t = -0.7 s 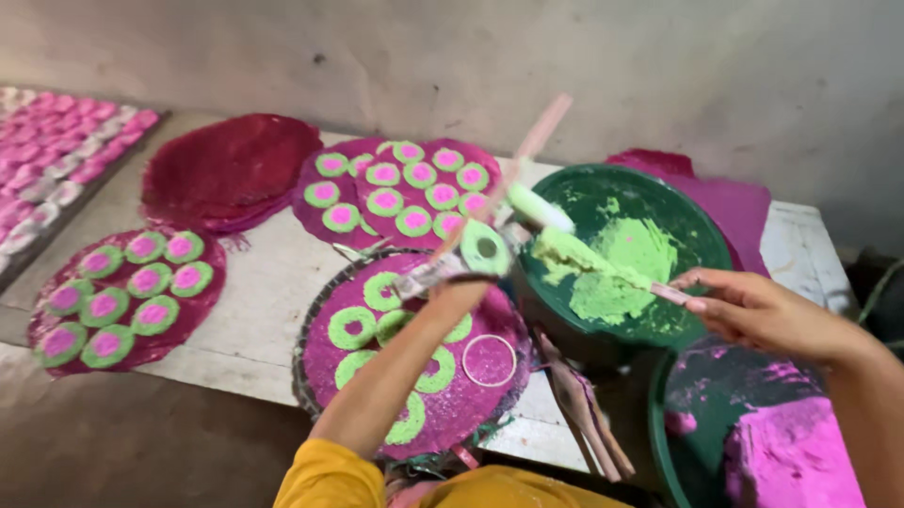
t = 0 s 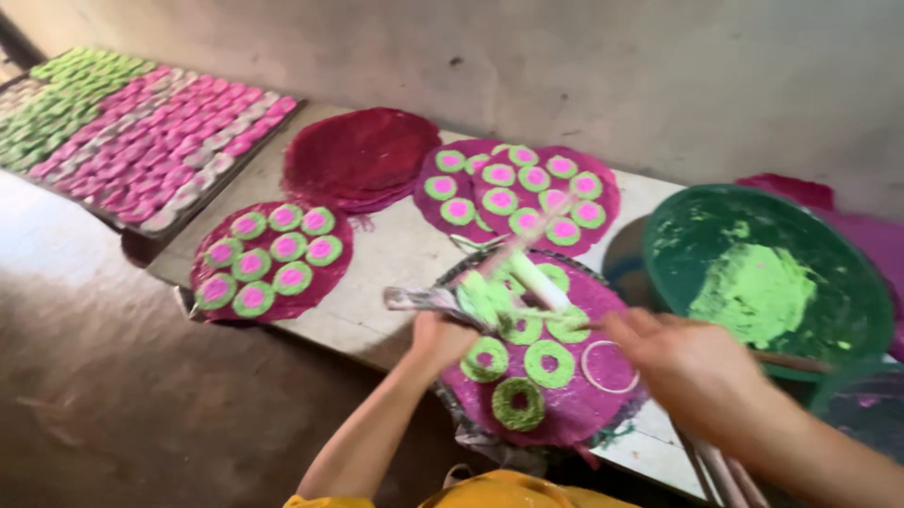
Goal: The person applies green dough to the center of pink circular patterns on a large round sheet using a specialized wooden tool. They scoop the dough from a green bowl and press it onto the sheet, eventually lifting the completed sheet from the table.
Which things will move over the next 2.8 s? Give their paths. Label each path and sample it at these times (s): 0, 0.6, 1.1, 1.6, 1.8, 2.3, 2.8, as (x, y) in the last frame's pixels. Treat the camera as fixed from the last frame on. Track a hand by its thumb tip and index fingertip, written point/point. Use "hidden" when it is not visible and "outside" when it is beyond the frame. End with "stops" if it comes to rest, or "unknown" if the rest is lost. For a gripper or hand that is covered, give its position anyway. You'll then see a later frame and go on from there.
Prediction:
hand-held dough press with lever: (477, 294) (413, 244) (410, 271) (411, 298) (418, 305) (393, 294) (414, 283)
long wooden dough spatula: (600, 326) (496, 280) (508, 302) (486, 314) (489, 301) (501, 279) (503, 299)
left hand: (485, 321)/(485, 300) (428, 260)/(414, 221) (429, 273)/(414, 239) (434, 321)/(430, 290) (438, 317)/(432, 278) (410, 298)/(400, 262) (420, 295)/(414, 253)
right hand: (633, 357)/(601, 323) (504, 323)/(504, 296) (507, 311)/(506, 296) (506, 334)/(478, 301) (495, 324)/(485, 303) (533, 300)/(511, 283) (494, 311)/(482, 294)

